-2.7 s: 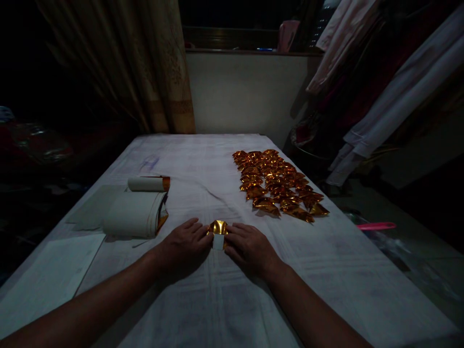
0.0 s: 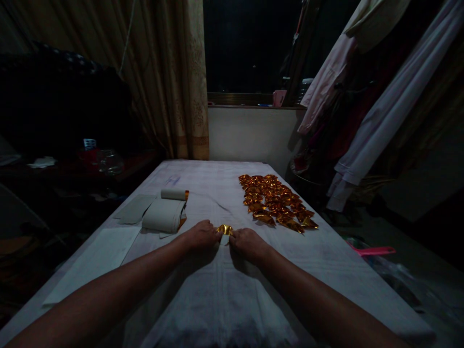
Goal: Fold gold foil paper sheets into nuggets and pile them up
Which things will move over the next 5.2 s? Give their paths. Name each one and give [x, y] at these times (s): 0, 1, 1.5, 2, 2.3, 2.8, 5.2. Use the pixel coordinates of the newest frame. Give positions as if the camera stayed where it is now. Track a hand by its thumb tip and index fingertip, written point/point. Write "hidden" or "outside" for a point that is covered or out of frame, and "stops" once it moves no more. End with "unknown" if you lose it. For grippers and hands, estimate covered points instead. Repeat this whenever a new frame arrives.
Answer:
left hand: [216, 238]/[217, 239] [219, 236]/[219, 239] [217, 230]/[215, 237] [214, 230]/[214, 234] [211, 234]/[222, 227] [216, 237]/[225, 227] [229, 266]/[236, 254]
right hand: [234, 242]/[233, 244] [236, 236]/[234, 236] [236, 232]/[237, 239] [238, 229]/[238, 235] [228, 242]/[223, 225] [229, 248]/[229, 230] [227, 244]/[231, 227]

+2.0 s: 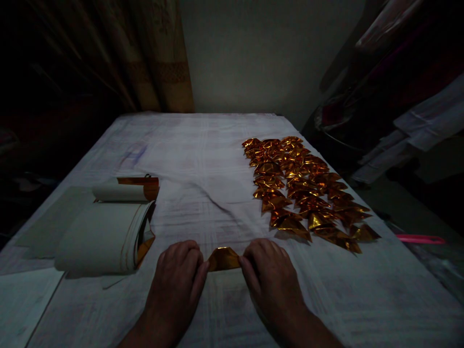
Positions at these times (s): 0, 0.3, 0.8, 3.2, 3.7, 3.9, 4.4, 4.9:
left hand: [202, 262]/[203, 264] [199, 265]/[217, 249] [206, 275]/[223, 253] outside [213, 283]/[222, 255] [214, 285]/[223, 255] [216, 275]/[218, 251] [212, 278]/[213, 245]
right hand: [245, 255]/[246, 264] [229, 280]/[219, 251] [229, 284]/[229, 247] [227, 285]/[231, 243] [220, 295]/[218, 250] [220, 297]/[220, 251] [230, 301]/[229, 253] [227, 294]/[228, 250]

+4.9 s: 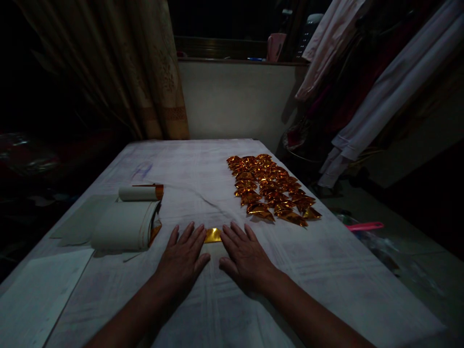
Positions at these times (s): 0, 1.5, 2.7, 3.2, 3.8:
left hand: [206, 254]/[206, 232] [200, 240]/[202, 237] [209, 230]/[205, 235] stops
right hand: [217, 261]/[218, 233] [222, 244]/[218, 235] [228, 230]/[227, 232] [232, 228]/[225, 226] [232, 227]/[225, 223]

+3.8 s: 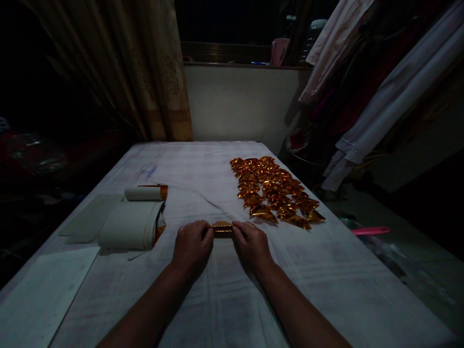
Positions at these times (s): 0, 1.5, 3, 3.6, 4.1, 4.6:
gold foil paper nugget: [222, 229] [221, 232] hidden [264, 153] hidden hidden
left hand: [210, 230]/[210, 235] [210, 231]/[209, 237] [205, 191]/[207, 200] [196, 184]/[197, 195] [193, 190]/[193, 189] [194, 191]/[195, 190]
right hand: [235, 228]/[228, 224] [232, 230]/[228, 233] [253, 162]/[250, 163] [270, 152]/[270, 152] unknown

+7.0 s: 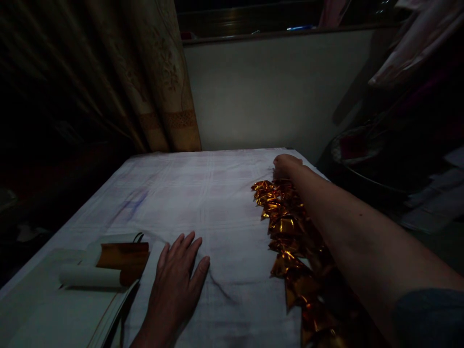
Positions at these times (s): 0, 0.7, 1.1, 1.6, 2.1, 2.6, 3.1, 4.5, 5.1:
gold foil sheet with pale backing: [102, 274] [102, 274] [102, 274] [102, 274] [102, 274] [110, 273] [157, 343] outside outside
gold foil sheet with pale backing: hidden hidden hidden hidden hidden hidden hidden [88, 314] [56, 344]
left hand: [202, 259]/[201, 241] [202, 257]/[201, 240] [201, 255]/[200, 240] [202, 255]/[202, 236] outside/[195, 315] [88, 288]/[106, 264] outside [78, 291]/[76, 269] [131, 317]/[127, 282]
right hand: [270, 169]/[271, 164] [295, 176]/[293, 170] [305, 173]/[297, 168] [280, 245]/[266, 240] outside/[220, 340] outside outside/[242, 339] outside outside

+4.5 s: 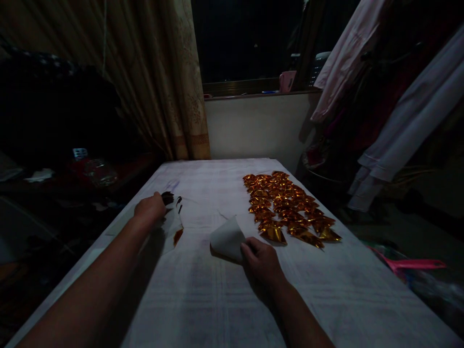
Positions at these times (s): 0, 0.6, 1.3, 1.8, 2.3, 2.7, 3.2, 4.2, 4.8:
gold foil sheet with pale backing: [228, 241] [229, 238] [238, 245] [235, 250] [229, 257] [231, 254] [227, 250] [229, 256] [229, 255]
gold foil sheet with pale backing: [170, 215] [161, 220] [166, 219] stops
left hand: [165, 206]/[160, 202] [184, 223]/[179, 213] [233, 259]/[234, 235] [227, 259]/[230, 247] [217, 254]/[221, 258] [218, 249]/[219, 249] [216, 244]/[216, 246] [219, 245]/[220, 246] [220, 243]/[220, 248]
right hand: [244, 244]/[242, 253] [246, 243]/[241, 242] [244, 242]/[248, 227] [249, 257]/[235, 248] [243, 260]/[237, 259] [242, 249]/[237, 249] [238, 241]/[237, 240] [238, 243]/[239, 240] [238, 238]/[234, 239]

